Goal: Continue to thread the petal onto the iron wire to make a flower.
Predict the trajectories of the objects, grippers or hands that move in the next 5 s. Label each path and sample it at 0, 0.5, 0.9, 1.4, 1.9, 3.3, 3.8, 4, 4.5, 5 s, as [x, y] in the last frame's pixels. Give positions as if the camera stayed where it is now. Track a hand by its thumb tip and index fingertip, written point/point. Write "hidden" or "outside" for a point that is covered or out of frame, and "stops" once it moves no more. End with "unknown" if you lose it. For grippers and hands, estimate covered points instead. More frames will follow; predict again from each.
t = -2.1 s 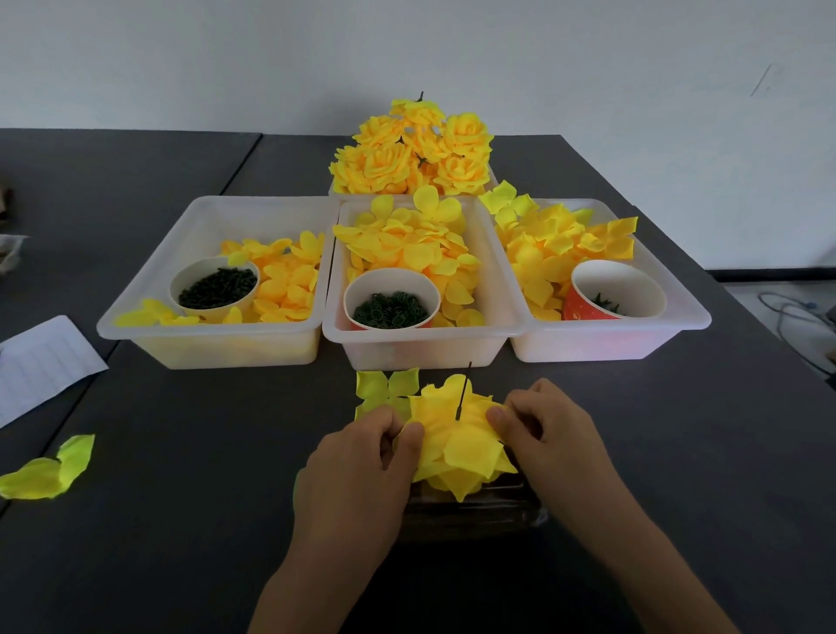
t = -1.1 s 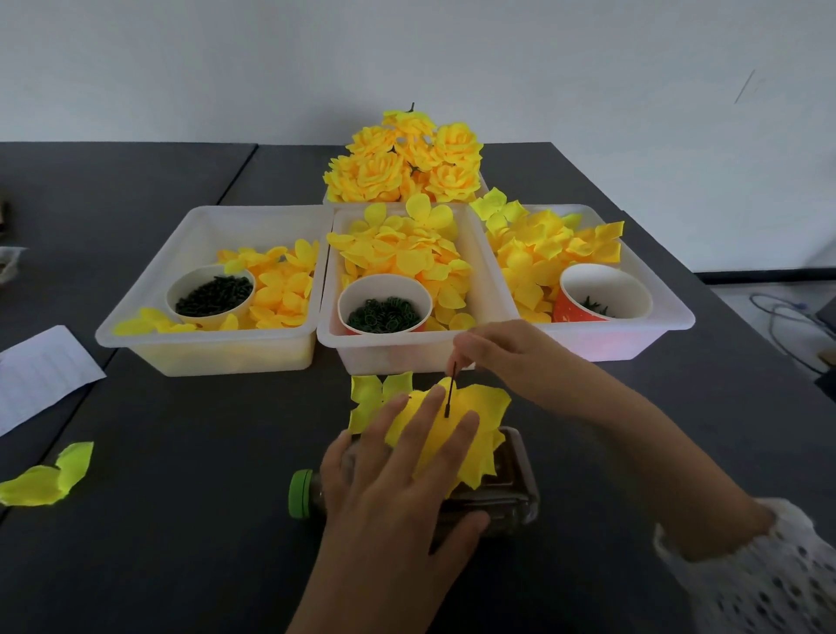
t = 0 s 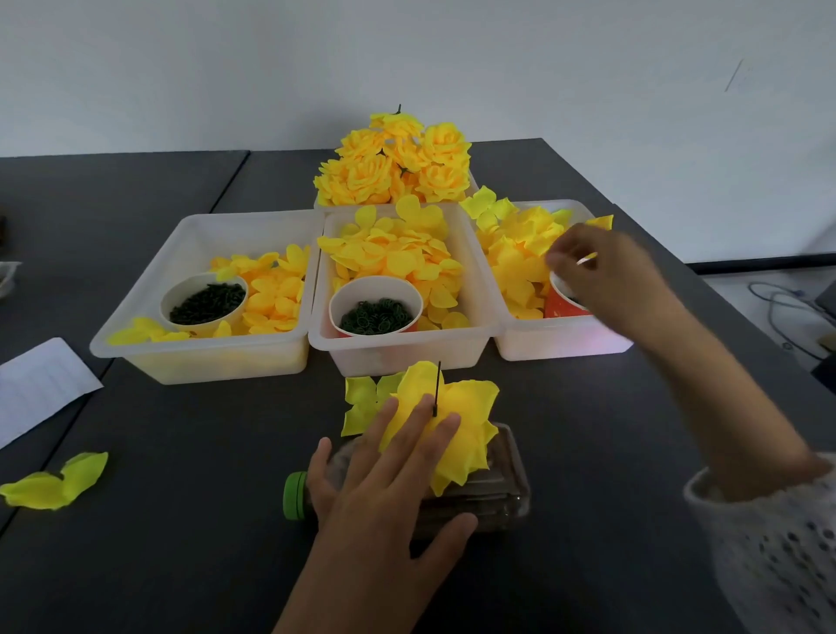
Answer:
green star-shaped plastic calyx: hidden hidden hidden hidden [570, 278] [587, 274] [510, 254] [444, 317] [441, 362] [433, 362]
left hand: [479, 521]/[456, 397] [459, 489]/[460, 407] [348, 390]/[370, 358] [421, 363]/[430, 363] [434, 372]/[442, 375] [428, 372]/[445, 372] [382, 312]/[417, 311] [399, 312]/[433, 328] [422, 357]/[432, 360] [413, 358]/[422, 366]
right hand: [549, 253]/[546, 262] [575, 305]/[569, 298] [566, 300]/[558, 299] [580, 287]/[585, 291] [581, 278]/[595, 294] [603, 272]/[612, 288] [527, 259]/[542, 293] [458, 320]/[483, 352] [455, 360]/[475, 364] [452, 365]/[463, 364]

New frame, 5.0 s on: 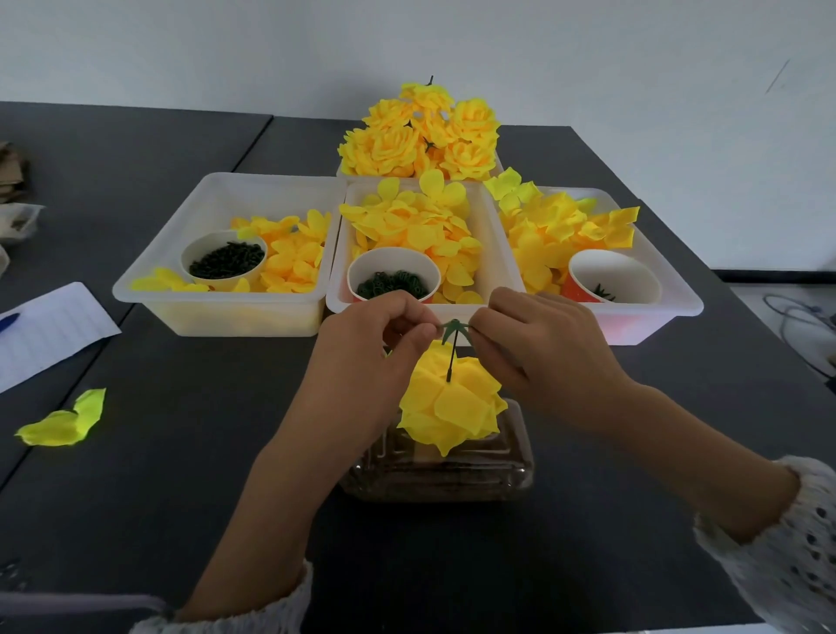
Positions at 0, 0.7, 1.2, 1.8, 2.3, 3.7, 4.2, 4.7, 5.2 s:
green star-shaped plastic calyx: [453, 328] [459, 333] [463, 334] [455, 333] [458, 335] [451, 385] [445, 393] stops
left hand: [434, 322]/[443, 330] [439, 322]/[447, 324] [445, 323]/[456, 326] [434, 321]/[444, 325] [438, 327]/[448, 332] [372, 314]/[386, 313] [387, 340]/[403, 347] [419, 379]/[402, 371] [347, 357]/[382, 363]
right hand: [472, 333]/[481, 335] [460, 320]/[454, 322] [470, 329]/[462, 324] [456, 324]/[451, 323] [459, 323]/[453, 328] [438, 374]/[452, 381] [437, 386]/[453, 392] stops

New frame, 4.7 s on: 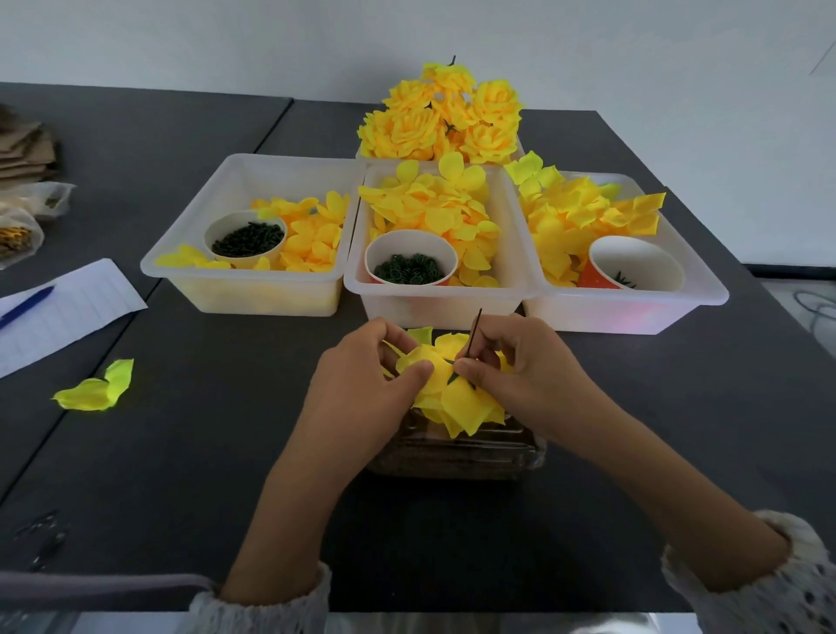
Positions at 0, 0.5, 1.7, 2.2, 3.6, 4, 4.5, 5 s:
yellow fabric flower: [455, 386] [454, 385] [467, 377] [468, 378] [467, 378] [472, 377] [477, 354] [474, 345]
green star-shaped plastic calyx: [456, 374] [457, 375] [470, 368] [470, 368] [471, 368] [472, 366] [475, 343] [479, 334]
left hand: [434, 356]/[418, 348] [364, 333]/[398, 340] [470, 357]/[467, 347] [467, 358]/[467, 349] [469, 358]/[473, 354] [468, 355]/[474, 354] [473, 330]/[477, 325] [472, 325]/[476, 319]
right hand: [449, 362]/[469, 371] [449, 360]/[465, 367] [444, 346]/[461, 346] [439, 334]/[453, 346] [434, 328]/[456, 341] [473, 296]/[472, 328] [543, 322]/[526, 344] [515, 319]/[518, 324]

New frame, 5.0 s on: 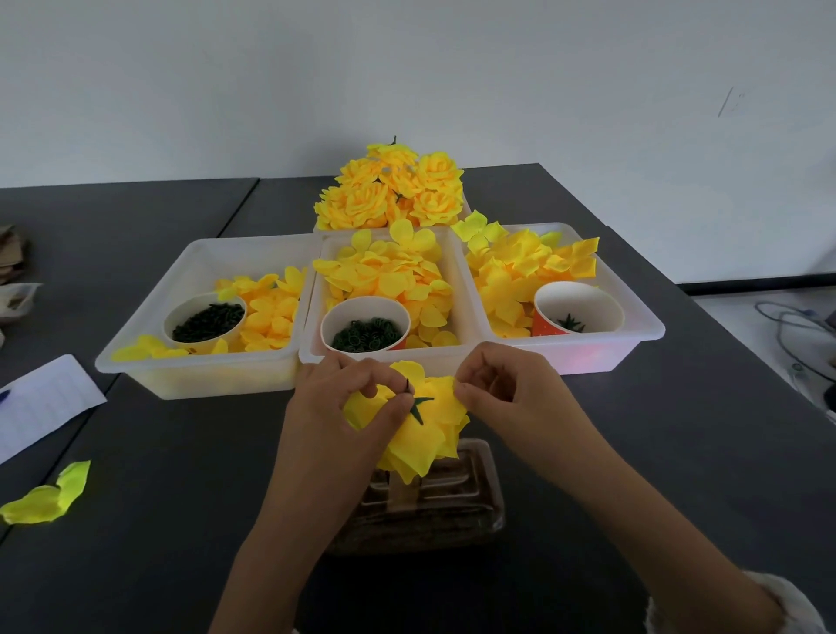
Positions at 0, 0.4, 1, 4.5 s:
yellow fabric flower: [410, 417] [409, 419] [411, 421] outside
right hand: [454, 384]/[456, 389] [432, 373]/[439, 395] [438, 402]/[437, 410] outside/[414, 633]

